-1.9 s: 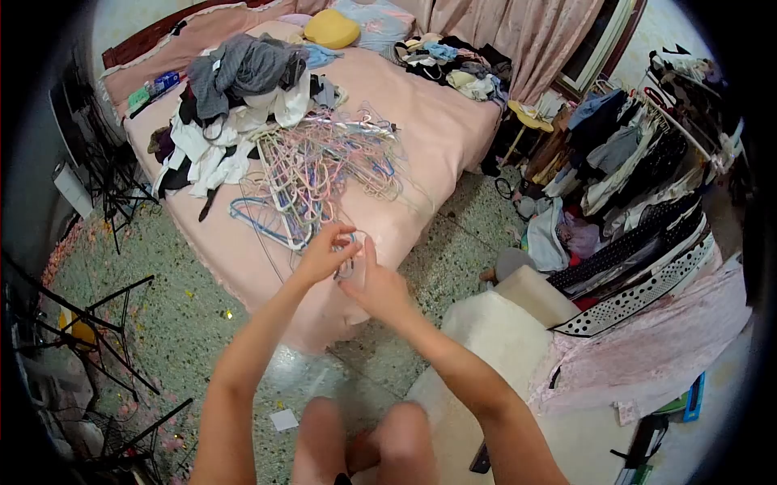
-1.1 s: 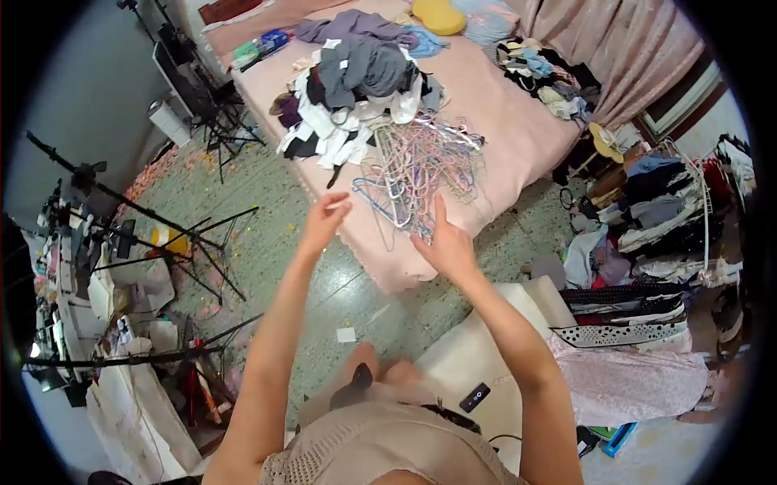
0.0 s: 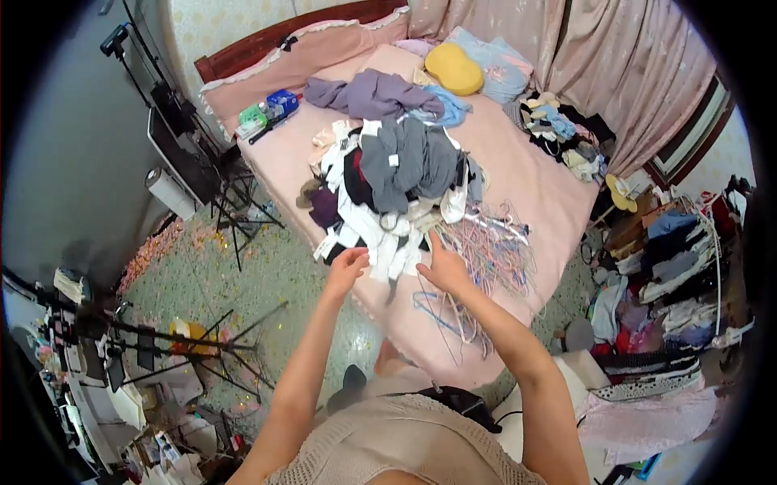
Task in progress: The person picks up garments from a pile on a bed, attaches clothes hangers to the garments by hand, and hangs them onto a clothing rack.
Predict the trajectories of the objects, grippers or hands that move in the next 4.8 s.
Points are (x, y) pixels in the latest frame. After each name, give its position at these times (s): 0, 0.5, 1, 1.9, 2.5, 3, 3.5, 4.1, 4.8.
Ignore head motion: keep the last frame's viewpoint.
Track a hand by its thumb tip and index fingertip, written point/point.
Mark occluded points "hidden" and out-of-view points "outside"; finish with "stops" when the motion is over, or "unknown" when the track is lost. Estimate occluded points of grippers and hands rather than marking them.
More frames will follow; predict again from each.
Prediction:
left hand: (365, 252)/(366, 248) (384, 198)/(384, 198) (394, 181)/(394, 178) (340, 191)/(340, 190) (350, 204)/(357, 209) (345, 208)/(352, 214) (352, 204)/(358, 207) (358, 200)/(364, 204) (362, 195)/(367, 203)
right hand: (421, 268)/(438, 229) (407, 217)/(418, 194) (394, 192)/(412, 184) (386, 169)/(398, 158) (397, 165)/(407, 157) (409, 168)/(420, 163) (411, 172)/(425, 167) (413, 174)/(428, 170) (420, 167)/(429, 169)

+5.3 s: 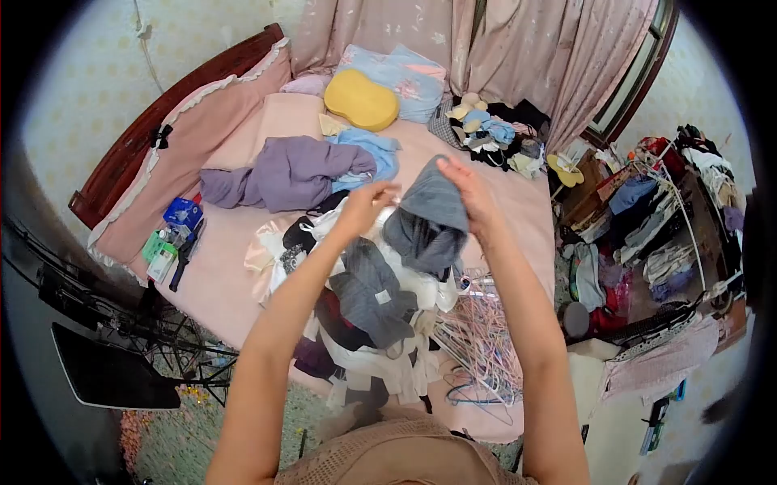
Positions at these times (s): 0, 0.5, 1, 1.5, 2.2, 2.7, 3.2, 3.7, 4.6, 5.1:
gray ribbed skirt: (429, 221) (484, 175) (450, 222) (449, 265) (457, 312) (489, 349) (459, 326) (442, 317) (433, 307) (405, 329)
left hand: (393, 199)/(392, 180) (433, 193)/(426, 176) (418, 103)/(428, 118) (404, 141)/(446, 144) (351, 161)/(388, 160) (548, 231)/(544, 226) (422, 331)/(421, 300) (373, 268)/(393, 271) (371, 266)/(378, 266) (375, 266)/(394, 262)
right hand: (439, 165)/(430, 169) (548, 68)/(526, 69) (570, 142)/(553, 141) (485, 244)/(487, 226) (513, 245)/(502, 253) (457, 299)/(438, 272) (459, 273)/(457, 245) (501, 269)/(489, 253) (488, 234)/(469, 243) (438, 295)/(437, 292)

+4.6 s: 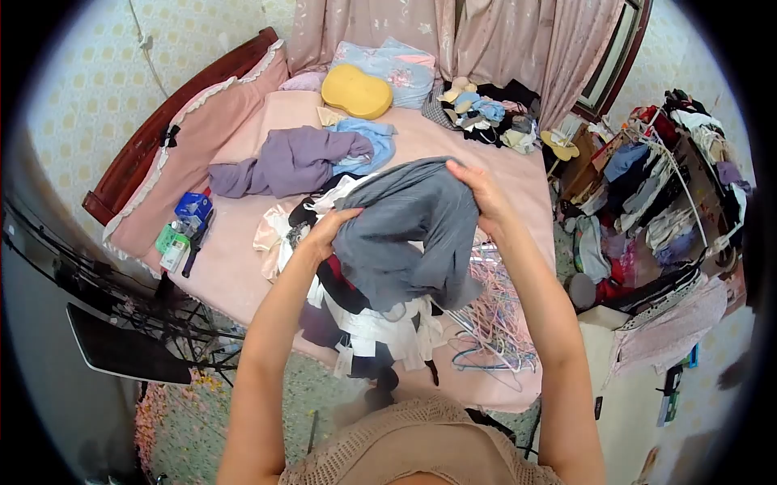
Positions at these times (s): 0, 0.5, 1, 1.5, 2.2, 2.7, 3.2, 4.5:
gray ribbed skirt: (413, 230) (389, 253) (404, 260) (399, 250) (393, 248) (386, 260) (394, 259) (479, 297)
left hand: (360, 210)/(369, 214) (362, 204)/(379, 202) (375, 223)/(397, 219) (333, 235)/(336, 236) (398, 195)/(401, 186) (351, 174)/(359, 172) (356, 171)/(366, 179) (388, 197)/(390, 174)
right hand: (453, 162)/(439, 173) (421, 228)/(421, 228) (415, 233)/(399, 234) (481, 190)/(458, 188) (410, 189)/(421, 177) (457, 255)/(451, 245) (463, 251)/(468, 246) (583, 247)/(588, 228)

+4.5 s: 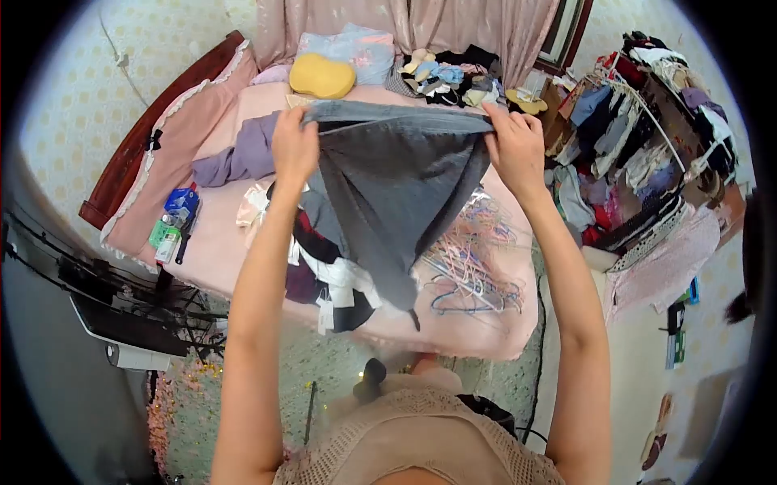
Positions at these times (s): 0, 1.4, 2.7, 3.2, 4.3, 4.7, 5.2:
gray ribbed skirt: (398, 188) (395, 243) (379, 244) (353, 229) (336, 194) (349, 191) (355, 226)
pink wire hanger: hidden hidden (429, 169) (387, 156) (341, 122) (368, 107) (389, 160)
left hand: (309, 121)/(310, 104) (390, 181)/(394, 192) (376, 177)/(376, 189) (356, 144)/(361, 153) (311, 121)/(318, 129) (301, 135)/(305, 142) (304, 212)/(325, 212)
right hand: (493, 131)/(488, 110) (452, 254)/(459, 257) (493, 168)/(492, 172) (404, 164)/(409, 150) (393, 122)/(401, 102) (411, 124)/(419, 129) (425, 165)/(441, 170)

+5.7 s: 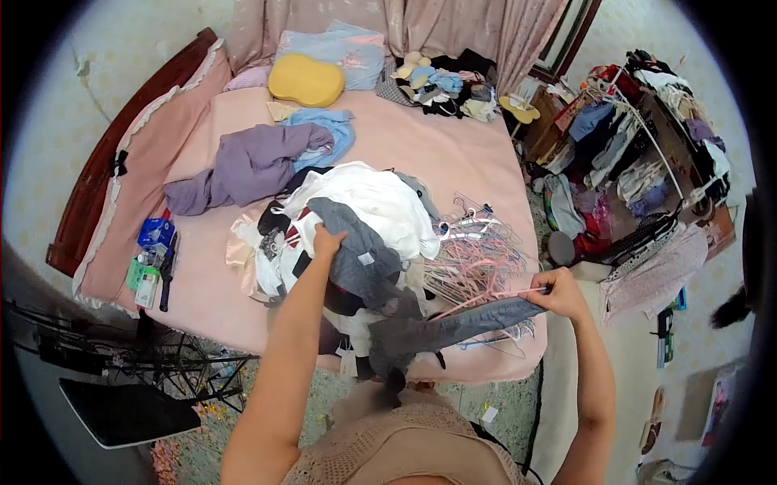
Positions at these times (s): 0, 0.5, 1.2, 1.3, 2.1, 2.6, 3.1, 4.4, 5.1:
gray ribbed skirt: (449, 332) (444, 329) (430, 301) (440, 301) (453, 309) (446, 297) (438, 323) (428, 318) (447, 315)
small gray top with white label: (361, 255) (363, 204) (448, 218) (473, 222) (419, 204) (436, 218) (440, 216) (448, 223) (421, 235)
pink wire hanger: (480, 299) (461, 301) (436, 244) (451, 236) (478, 250) (486, 231) (426, 293) (424, 263) (477, 252)
left hand: (344, 232)/(325, 225) (346, 135)/(353, 139) (409, 205)/(412, 205) (407, 259)/(413, 250) (365, 138)/(379, 147) (402, 196)/(400, 175) (434, 190)/(423, 169) (443, 198)/(446, 207) (377, 206)/(392, 207)
right hand: (527, 296)/(537, 295) (494, 284)/(512, 283) (477, 212)/(484, 213) (489, 208)/(494, 210) (511, 226)/(515, 229) (515, 219)/(521, 220) (457, 253)/(467, 227) (474, 241)/(480, 235) (518, 230)/(522, 230)

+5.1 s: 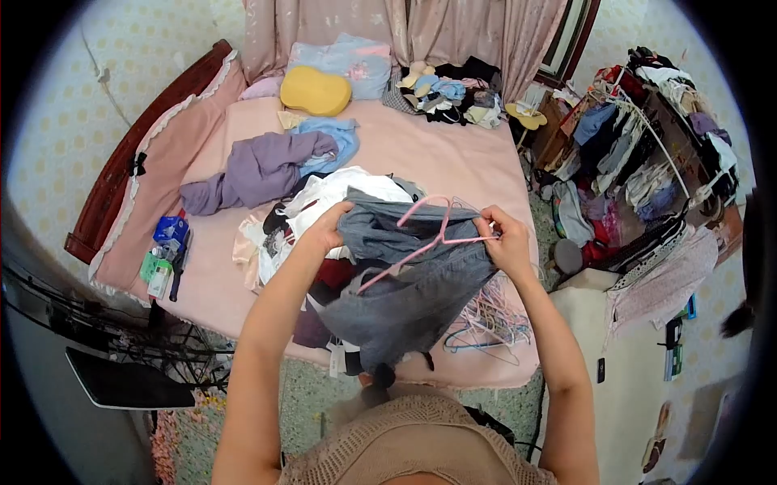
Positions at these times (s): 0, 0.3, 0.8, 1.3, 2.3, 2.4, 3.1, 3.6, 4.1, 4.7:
gray ribbed skirt: (407, 303) (405, 302) (395, 308) (426, 276) (546, 375) (551, 378) (513, 377) (516, 355) (534, 351) (530, 346)
small gray top with white label: (388, 228) (371, 206) (406, 204) (378, 200) (447, 310) (425, 328) (368, 256) stops
pink wire hanger: (437, 242) (430, 234) (386, 270) (491, 190) (644, 343) (652, 350) (530, 369) (535, 368) (551, 371) (551, 361)
tangled bunch of hangers: (488, 306) (488, 306) (488, 306) (488, 306) (488, 306) (488, 306) (488, 306) (488, 306) (517, 260) (522, 230)
left hand: (352, 202)/(368, 204) (334, 166)/(363, 164) (375, 165)/(413, 172) (382, 209)/(381, 200) (483, 277)/(480, 261) (445, 257)/(445, 250) (361, 212)/(358, 217) (475, 333)/(482, 329) (467, 351)/(470, 347) (465, 297)/(469, 295)
right hand: (479, 221)/(485, 222) (469, 219)/(476, 218) (426, 233)/(433, 214) (526, 200)/(533, 209) (649, 379)/(649, 374) (657, 386)/(661, 380) (571, 368)/(587, 374) (570, 360)/(583, 371) (578, 358)/(587, 367) (576, 352)/(587, 363)

